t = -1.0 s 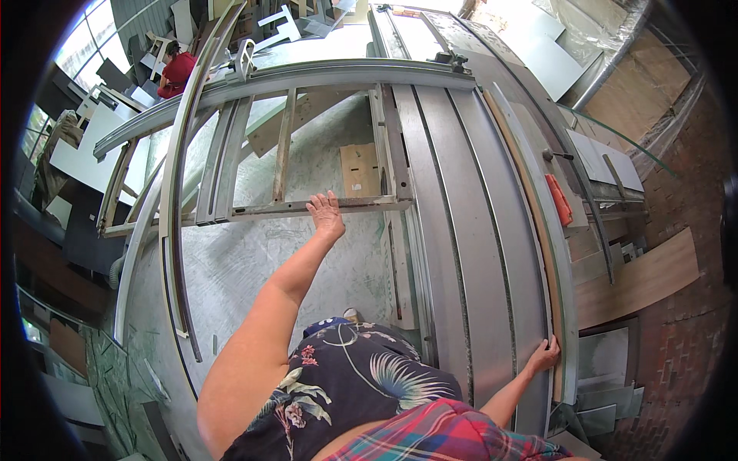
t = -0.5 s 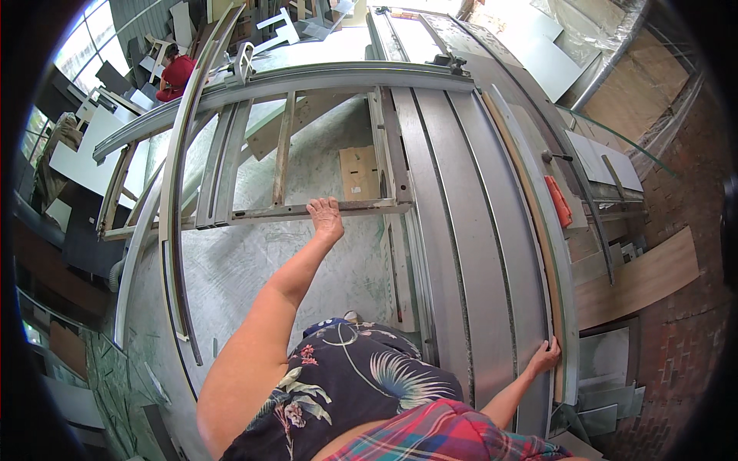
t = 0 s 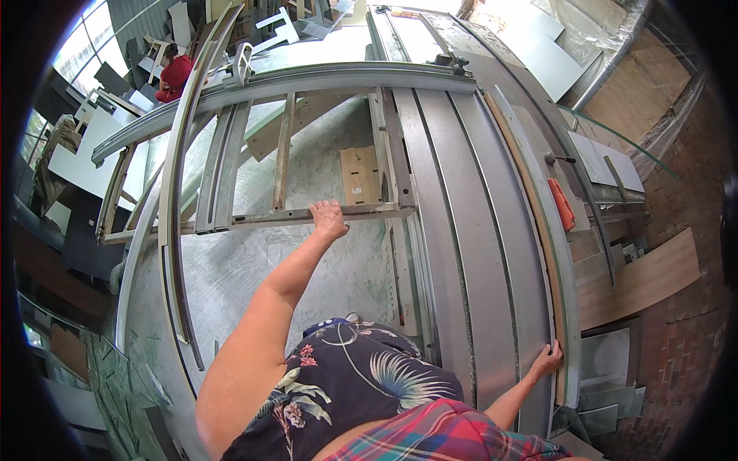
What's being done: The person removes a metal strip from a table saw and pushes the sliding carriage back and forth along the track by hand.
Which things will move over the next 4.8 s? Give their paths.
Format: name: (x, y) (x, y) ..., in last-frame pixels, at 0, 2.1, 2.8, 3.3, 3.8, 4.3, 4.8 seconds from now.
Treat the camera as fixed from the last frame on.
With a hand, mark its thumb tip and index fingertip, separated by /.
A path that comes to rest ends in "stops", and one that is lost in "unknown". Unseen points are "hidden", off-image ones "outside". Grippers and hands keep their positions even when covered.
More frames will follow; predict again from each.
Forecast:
right hand: (548, 347)/(556, 341) (554, 342)/(558, 341) (554, 341)/(558, 341) (546, 322)/(555, 317) (427, 336)/(425, 331) (422, 372)/(417, 371) unknown

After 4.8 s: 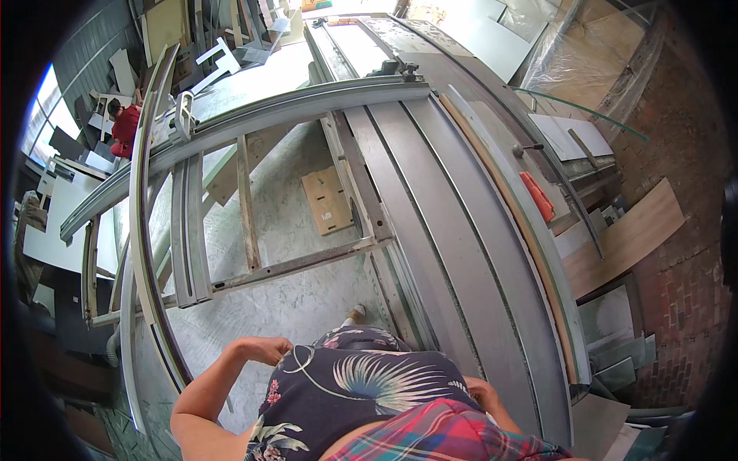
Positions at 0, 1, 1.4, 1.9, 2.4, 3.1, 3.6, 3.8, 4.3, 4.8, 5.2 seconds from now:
left hand: (295, 374)/(300, 371) (307, 356)/(319, 355) (299, 369)/(304, 367) (301, 373)/(305, 374) (304, 374)/(311, 373) (308, 365)/(319, 365) (310, 369)/(318, 372) (315, 361)/(319, 362) (388, 407)/(417, 403) outside outside

